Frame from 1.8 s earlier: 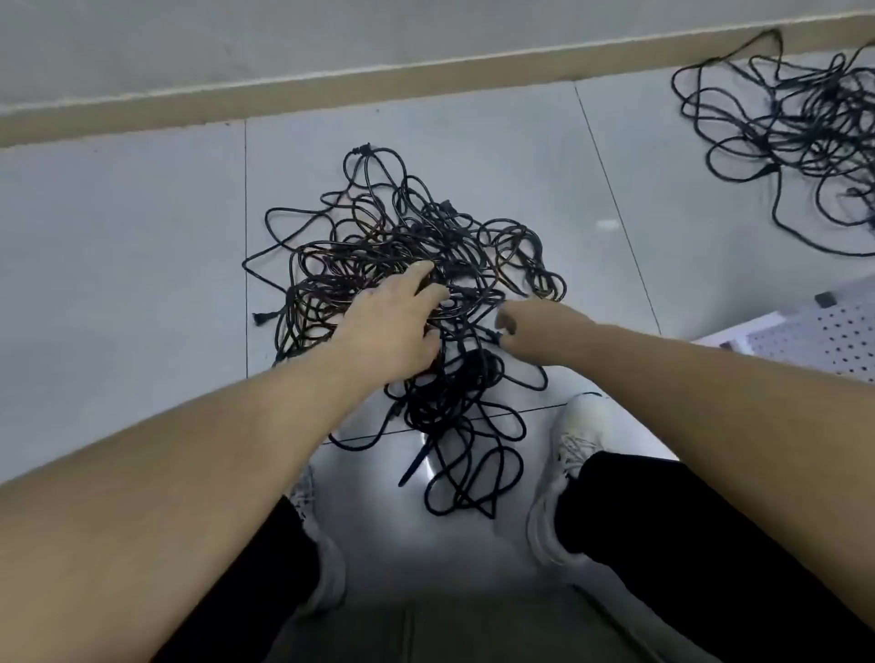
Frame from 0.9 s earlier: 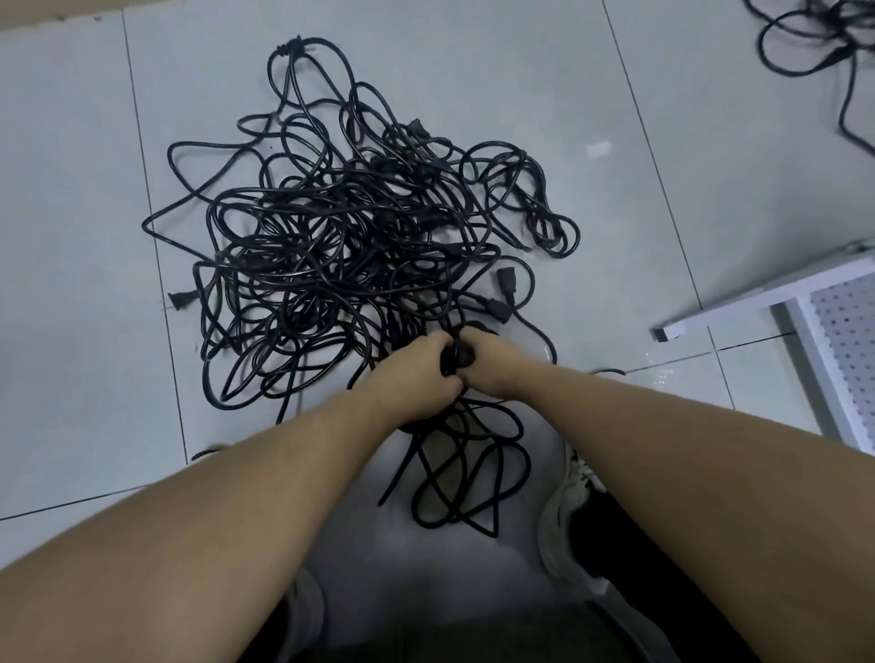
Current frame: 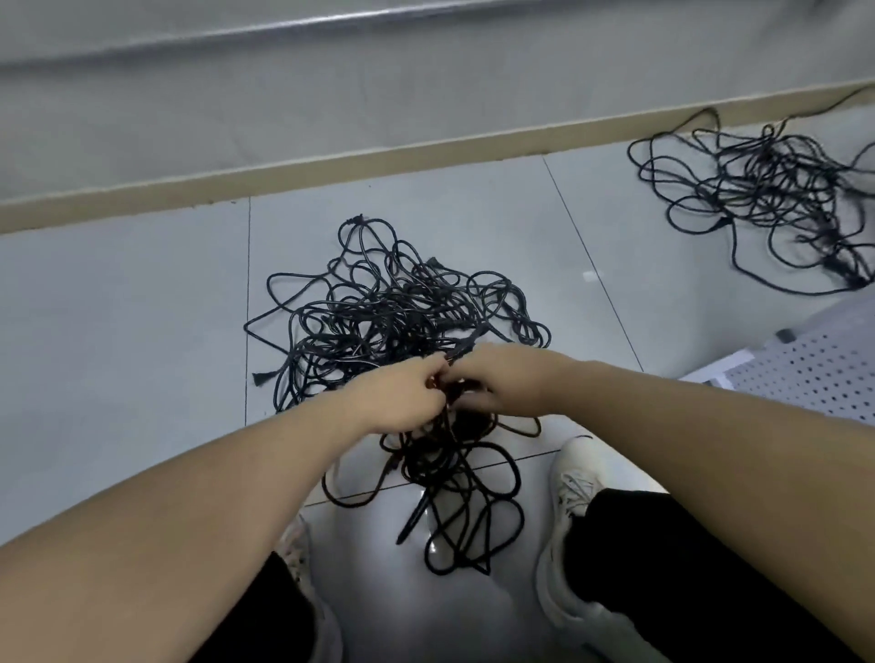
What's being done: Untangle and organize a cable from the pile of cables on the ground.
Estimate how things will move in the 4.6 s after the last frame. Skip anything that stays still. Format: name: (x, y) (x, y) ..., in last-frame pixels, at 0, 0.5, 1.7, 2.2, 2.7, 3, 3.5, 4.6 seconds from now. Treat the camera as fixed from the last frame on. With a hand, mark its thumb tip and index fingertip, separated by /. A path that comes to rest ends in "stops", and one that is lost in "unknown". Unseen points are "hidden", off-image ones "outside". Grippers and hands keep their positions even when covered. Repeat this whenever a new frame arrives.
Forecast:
black power cable: (454, 355) (410, 347) (200, 284) (146, 304) (93, 379) (164, 322) (89, 335) (55, 369)
left hand: (438, 397)/(444, 392) (430, 447)/(425, 376) (25, 215)/(91, 231) (18, 259)/(30, 239) (39, 239)/(96, 292) (150, 283)/(103, 355) outside/(65, 333) (14, 358)/outside
right hand: (456, 403)/(447, 388) (405, 376)/(425, 389) (327, 337)/(351, 374) (282, 368)/(344, 405) (130, 358)/(223, 380) (157, 333)/(226, 370) (173, 312)/(206, 341) (45, 389)/(164, 408)

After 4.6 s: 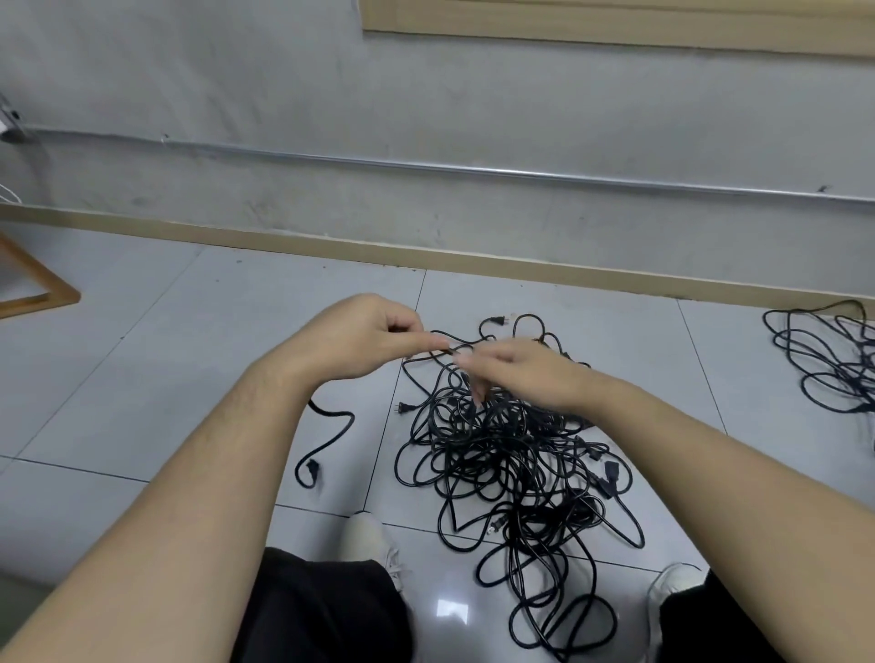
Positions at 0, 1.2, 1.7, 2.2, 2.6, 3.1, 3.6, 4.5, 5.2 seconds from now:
black power cable: (453, 350) (433, 349) (506, 361) (442, 358) (447, 340) (487, 349) (450, 353) (427, 382) (436, 337)
left hand: (448, 338)/(410, 358) (393, 345)/(390, 353) (498, 347)/(485, 371) (431, 339)/(400, 346) (406, 346)/(390, 353) (462, 326)/(442, 342) (427, 344)/(420, 351) (410, 351)/(405, 369) (402, 315)/(369, 350)
right hand: (450, 358)/(477, 392) (523, 377)/(543, 403) (497, 375)/(518, 414) (526, 389)/(547, 417) (521, 329)/(527, 360) (498, 407)/(538, 429) (514, 365)/(553, 385) (531, 344)/(569, 371) (516, 393)/(541, 429)

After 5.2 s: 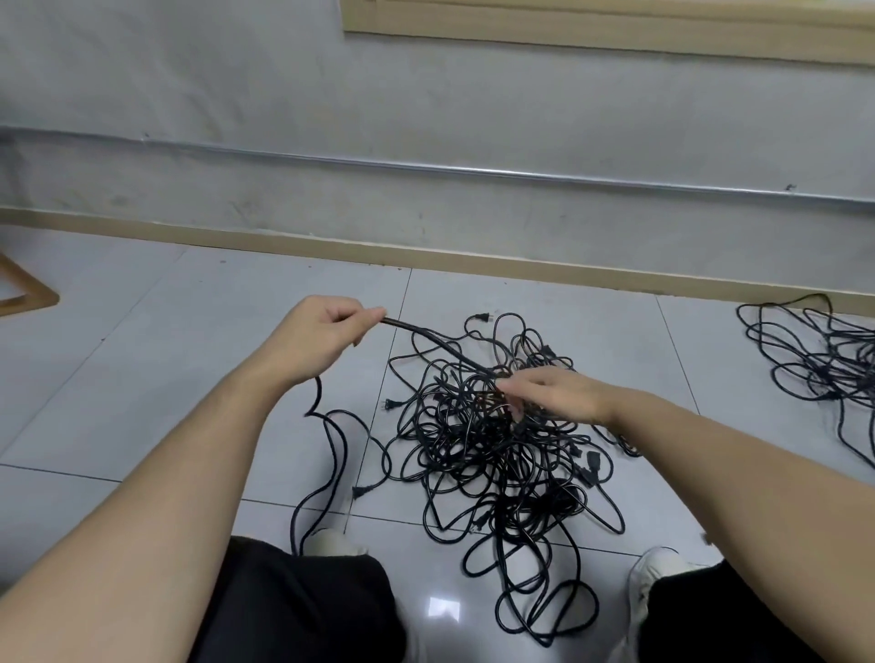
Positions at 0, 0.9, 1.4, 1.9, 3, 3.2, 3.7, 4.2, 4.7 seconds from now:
black power cable: (417, 329) (432, 348) (430, 295) (458, 367) (409, 357) (445, 342) (453, 331) (455, 343) (422, 308)
left hand: (383, 308)/(351, 343) (423, 306)/(367, 333) (441, 347)/(430, 294) (446, 358)/(408, 362) (397, 318)/(370, 340) (434, 334)/(426, 341) (442, 300)/(402, 329) (448, 350)/(448, 357) (403, 309)/(360, 341)
right hand: (494, 382)/(519, 417) (485, 406)/(512, 428) (466, 310)/(496, 349) (481, 392)/(508, 414) (511, 374)/(541, 396) (495, 320)/(528, 342) (484, 405)/(510, 419) (459, 350)/(492, 375) (494, 369)/(504, 391)

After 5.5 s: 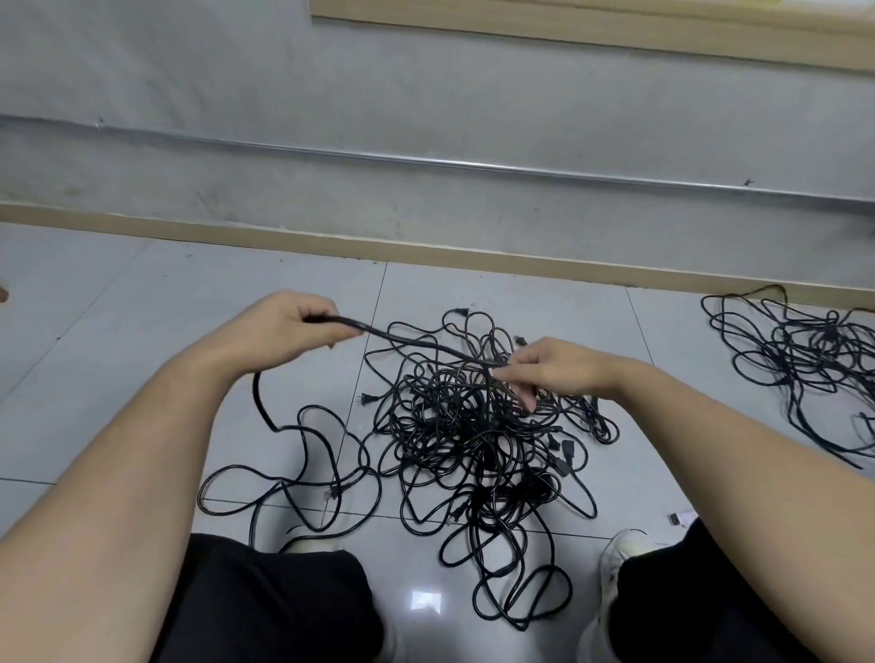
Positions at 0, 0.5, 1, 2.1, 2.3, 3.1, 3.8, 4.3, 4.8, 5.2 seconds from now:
black power cable: (390, 336) (429, 337) (405, 359) (400, 284) (400, 292) (396, 318) (396, 319) (408, 334) (421, 337) (338, 324)
left hand: (365, 334)/(334, 345) (449, 345)/(419, 356) (386, 363)/(389, 346) (363, 318)/(371, 299) (416, 326)/(418, 258) (382, 299)/(379, 296) (389, 320)/(391, 312) (383, 309)/(327, 333) (416, 396)/(423, 396) (481, 378)/(482, 418)
right hand: (489, 373)/(519, 395) (433, 355)/(458, 390) (455, 365)/(465, 382) (462, 320)/(493, 355) (425, 321)/(465, 357) (442, 338)/(482, 362) (449, 346)/(470, 383) (469, 380)/(482, 403) (444, 337)/(450, 358) (406, 308)/(393, 333)

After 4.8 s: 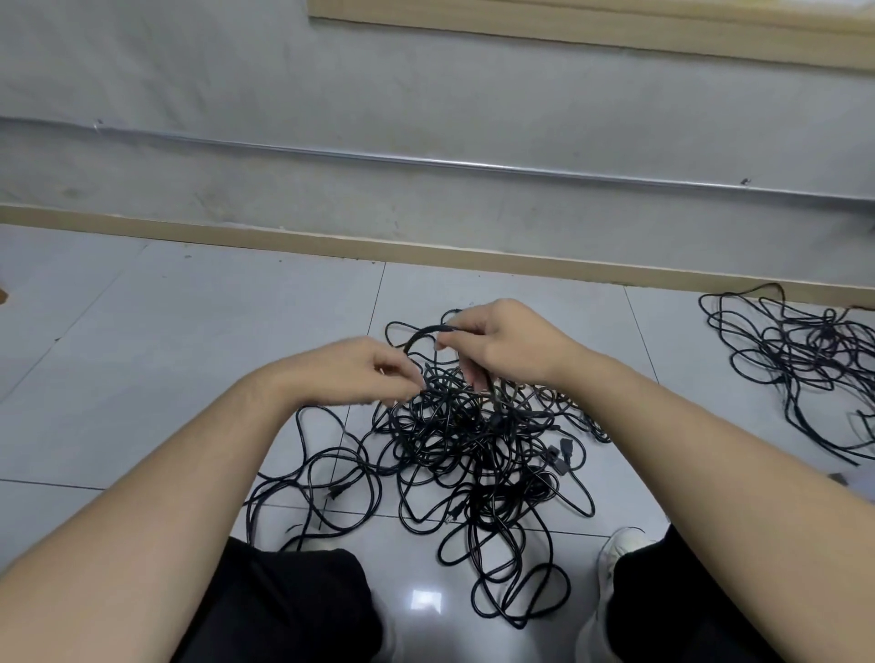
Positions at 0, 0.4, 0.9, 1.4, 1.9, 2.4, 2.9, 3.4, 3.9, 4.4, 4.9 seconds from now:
black power cable: (417, 336) (334, 323) (396, 339) (382, 340) (444, 325) (398, 348) (411, 345) (448, 354) (372, 394) (379, 381) (379, 449)
left hand: (413, 395)/(420, 395) (478, 377)/(479, 417) (341, 272)/(358, 312) (320, 271)/(301, 289) (446, 302)/(403, 331) (387, 293)/(390, 318) (393, 322)/(361, 354) (471, 364)/(461, 366) (462, 336)/(455, 347) (440, 318)/(436, 330) (462, 366)/(450, 380)
right hand: (441, 336)/(446, 357) (402, 307)/(389, 332) (448, 388)/(462, 405) (433, 341)/(445, 354) (426, 368)/(451, 374) (448, 326)/(455, 349) (470, 394)/(482, 405) (456, 370)/(458, 379) (478, 399)/(492, 400) (468, 393)/(469, 393) (462, 384)/(471, 379)

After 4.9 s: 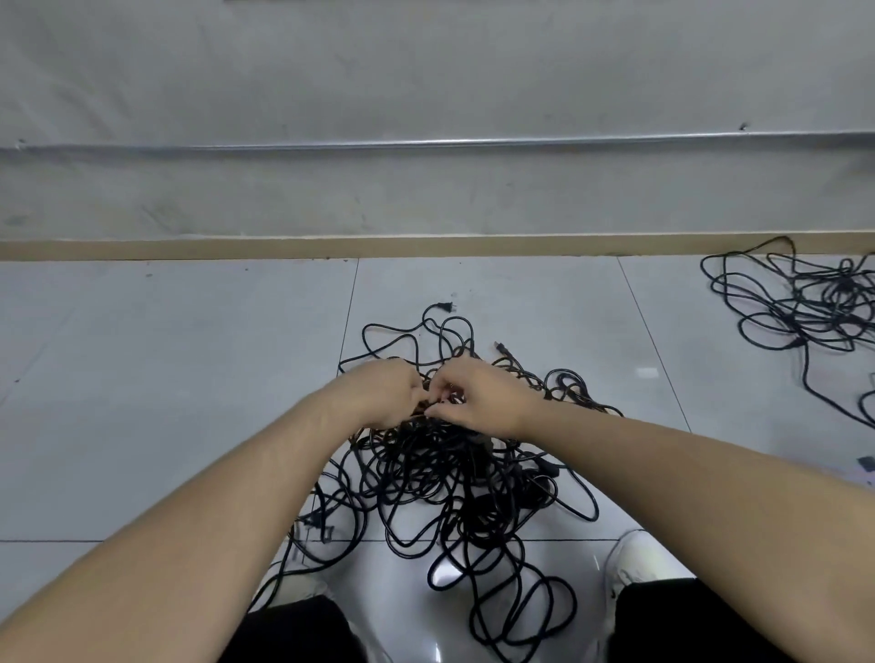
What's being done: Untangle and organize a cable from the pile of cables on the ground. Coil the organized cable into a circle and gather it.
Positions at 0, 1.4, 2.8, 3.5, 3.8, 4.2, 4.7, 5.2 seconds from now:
black power cable: (328, 499) (380, 352) (445, 348) (491, 309) (526, 308) (533, 395) (546, 331) (603, 384)
left hand: (422, 387)/(407, 407) (362, 340)/(356, 352) (505, 396)/(516, 343) (492, 344)/(451, 376) (433, 334)/(417, 373) (510, 431)/(517, 344) (509, 378)/(472, 419) (613, 415)/(610, 406)
right hand: (423, 409)/(435, 401) (445, 427)/(491, 431) (549, 352)/(544, 351) (605, 346)/(634, 388) (728, 264)/(725, 323) (590, 349)/(617, 400) (629, 282)/(609, 319) (653, 259)/(650, 305)

